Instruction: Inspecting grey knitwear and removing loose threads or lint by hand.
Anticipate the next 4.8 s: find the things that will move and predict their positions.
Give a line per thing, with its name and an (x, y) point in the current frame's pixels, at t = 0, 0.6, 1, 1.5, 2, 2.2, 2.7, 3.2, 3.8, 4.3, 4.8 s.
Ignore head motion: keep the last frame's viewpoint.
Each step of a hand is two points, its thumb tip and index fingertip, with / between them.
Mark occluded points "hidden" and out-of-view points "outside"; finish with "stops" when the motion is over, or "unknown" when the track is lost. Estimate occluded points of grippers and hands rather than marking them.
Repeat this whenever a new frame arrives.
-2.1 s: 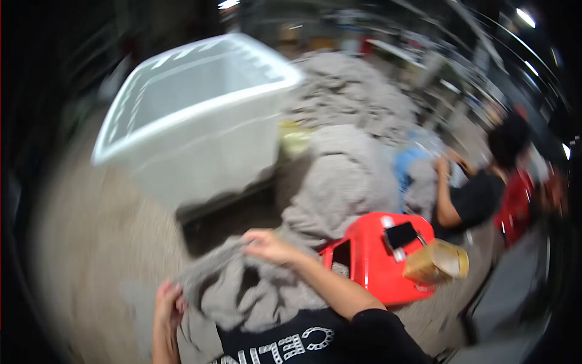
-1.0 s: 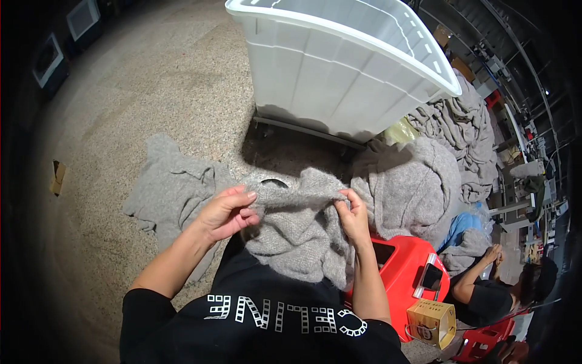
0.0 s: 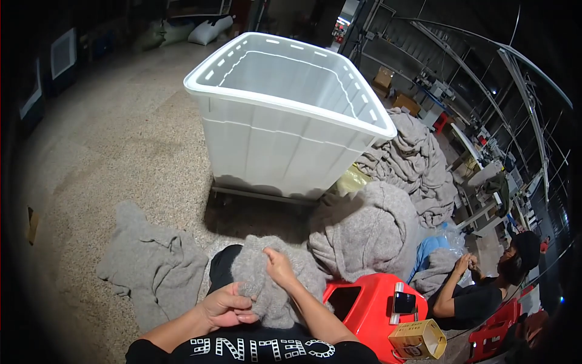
grey knit sweater: (276, 280) (257, 279) (262, 275) (261, 267) (259, 266) (260, 267) (262, 266) (263, 264) (262, 263) (264, 278) (261, 275)
left hand: (250, 300)/(253, 295) (216, 265)/(215, 261) (233, 259)/(236, 256) (245, 275)/(247, 270) (244, 277)/(248, 273) (244, 282)/(248, 274) (238, 290)/(244, 281) (226, 289)/(237, 284) (232, 285)/(242, 282) (230, 290)/(234, 285) (213, 261)/(224, 258)
right hand: (269, 259)/(263, 252) (289, 270)/(288, 268) (252, 314)/(236, 304) (263, 286)/(257, 279) (259, 287)/(255, 279) (258, 287)/(253, 282) (258, 291)/(254, 286) (252, 290)/(247, 283) (258, 283)/(254, 276) (313, 271)/(303, 255) (320, 268)/(312, 248)

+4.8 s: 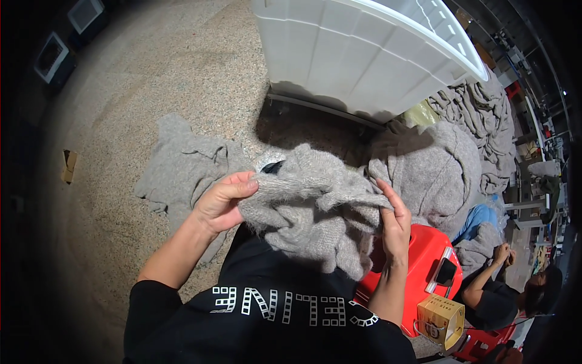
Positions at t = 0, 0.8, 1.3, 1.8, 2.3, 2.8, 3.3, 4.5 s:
grey knit sweater: (314, 207) (317, 207) (318, 210) (318, 208) (318, 208) (317, 207) (319, 205) (318, 189)
left hand: (256, 184)/(271, 181) (272, 191)/(280, 185) (277, 209)/(281, 203) (284, 213)/(311, 213) (285, 215)/(290, 211) (281, 210)/(308, 203) (284, 218)/(306, 213) (305, 202)/(307, 198)
right hand: (384, 210)/(380, 183) (385, 203)/(381, 186) (389, 204)/(387, 187) (365, 201)/(361, 191) (374, 199)/(370, 189) (364, 199)/(362, 189) (357, 199)/(358, 189) (325, 217)/(322, 194)

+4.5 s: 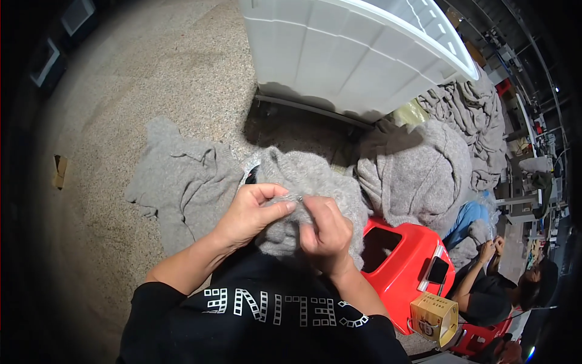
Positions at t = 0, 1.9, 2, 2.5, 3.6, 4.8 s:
left hand: (292, 207)/(294, 202) (266, 224)/(276, 222) (266, 224)/(276, 222) (270, 219)/(279, 222) (275, 213)/(280, 211) (285, 217)/(285, 216)
right hand: (312, 221)/(309, 198) (302, 236)/(290, 221) (302, 237)/(290, 221) (302, 239)/(295, 222) (301, 221)/(294, 208) (304, 227)/(303, 212)

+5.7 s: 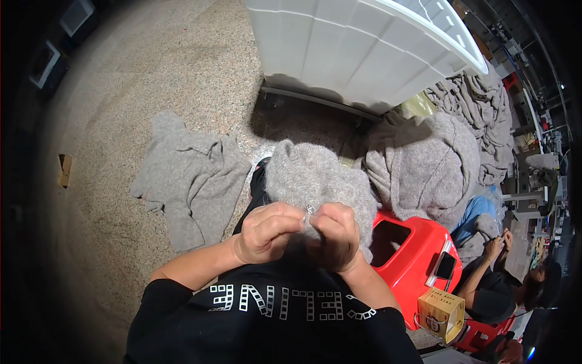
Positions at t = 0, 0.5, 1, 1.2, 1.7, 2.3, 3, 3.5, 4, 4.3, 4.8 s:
grey knit sweater: (316, 191) (313, 190) (317, 202) (320, 201) (322, 201) (318, 200) (312, 201) (319, 194) stops
left hand: (290, 223)/(301, 226) (290, 207)/(292, 206) (259, 200)/(258, 199) (256, 190)/(261, 185) (288, 193)/(307, 181) (262, 202)/(300, 195) (239, 167)/(258, 158) (300, 205)/(301, 202) (300, 210)/(303, 201) (293, 217)/(299, 209) (287, 217)/(296, 216)
right hand: (307, 229)/(313, 218) (323, 214)/(317, 199) (397, 214)/(392, 190) (396, 213)/(390, 187) (373, 205)/(367, 186) (360, 202)/(351, 182) (386, 209)/(384, 186) (317, 228)/(312, 216) (317, 223)/(314, 213) (321, 229)/(313, 214) (320, 232)/(311, 216)

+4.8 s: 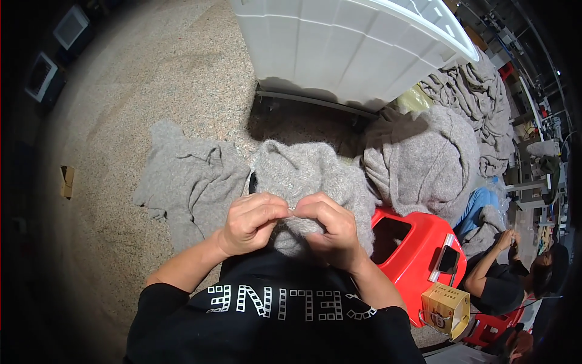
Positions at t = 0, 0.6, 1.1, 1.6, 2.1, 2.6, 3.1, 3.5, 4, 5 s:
grey knit sweater: (309, 187) (314, 188) (314, 187) (309, 191) (309, 193) (312, 197) (315, 208) (304, 199) (315, 193) (314, 189)
left hand: (278, 215)/(285, 214) (286, 204)/(291, 204) (288, 207)/(291, 207) (292, 207)/(294, 204) (280, 205)/(285, 200) (291, 205)/(313, 197) (270, 295)/(280, 293) (215, 167)/(232, 161) (275, 197)/(277, 194) (280, 216)/(287, 207)
right hand: (311, 229)/(300, 212) (311, 223)/(309, 207) (306, 222)/(307, 203) (325, 210)/(330, 192) (350, 204)/(355, 188) (343, 199)/(345, 184) (313, 230)/(302, 208) (344, 221)/(338, 207) (310, 229)/(307, 216) (307, 220)/(300, 207)

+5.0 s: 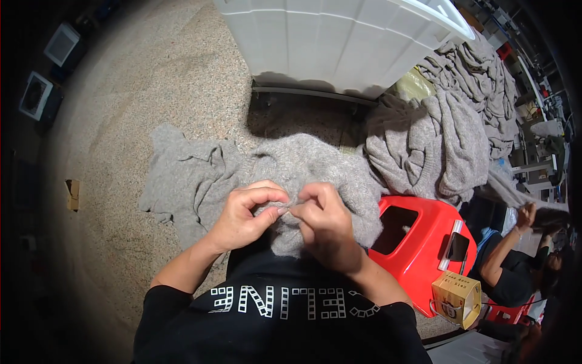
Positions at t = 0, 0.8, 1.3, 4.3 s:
grey knit sweater: (311, 182) (310, 179) (310, 177) (418, 131)
left hand: (278, 212)/(285, 202) (283, 197)/(290, 196) (286, 197)/(292, 199) (416, 106)/(423, 96)
right hand: (306, 215)/(297, 202) (306, 212)/(302, 200) (308, 205)/(307, 193) (434, 118)/(443, 90)

